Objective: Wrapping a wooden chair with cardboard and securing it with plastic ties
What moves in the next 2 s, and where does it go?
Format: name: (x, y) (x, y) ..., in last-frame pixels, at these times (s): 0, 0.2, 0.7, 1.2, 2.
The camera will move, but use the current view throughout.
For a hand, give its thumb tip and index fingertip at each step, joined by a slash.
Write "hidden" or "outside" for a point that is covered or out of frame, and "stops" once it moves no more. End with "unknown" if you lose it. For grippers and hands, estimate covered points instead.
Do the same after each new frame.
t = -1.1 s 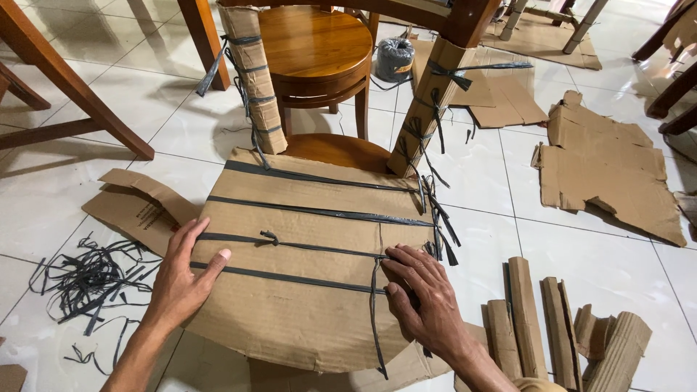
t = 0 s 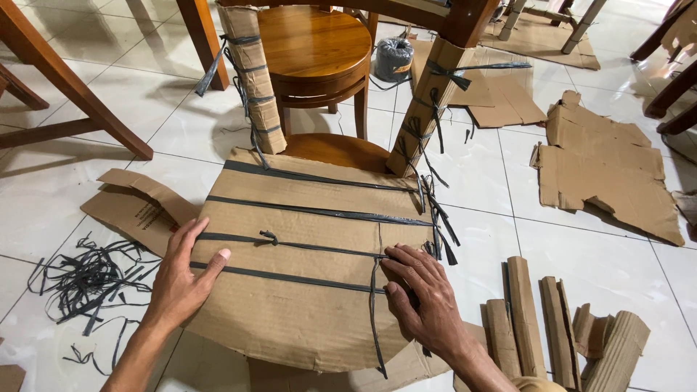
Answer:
left hand: (226, 258)/(206, 221) (226, 258)/(207, 222) (223, 255)/(201, 223) (178, 286)/(169, 271) (267, 332)/(235, 306)
right hand: (388, 284)/(381, 264) (389, 284)/(381, 265) (455, 254)/(462, 227) (463, 239)/(445, 241) (450, 246)/(437, 243)

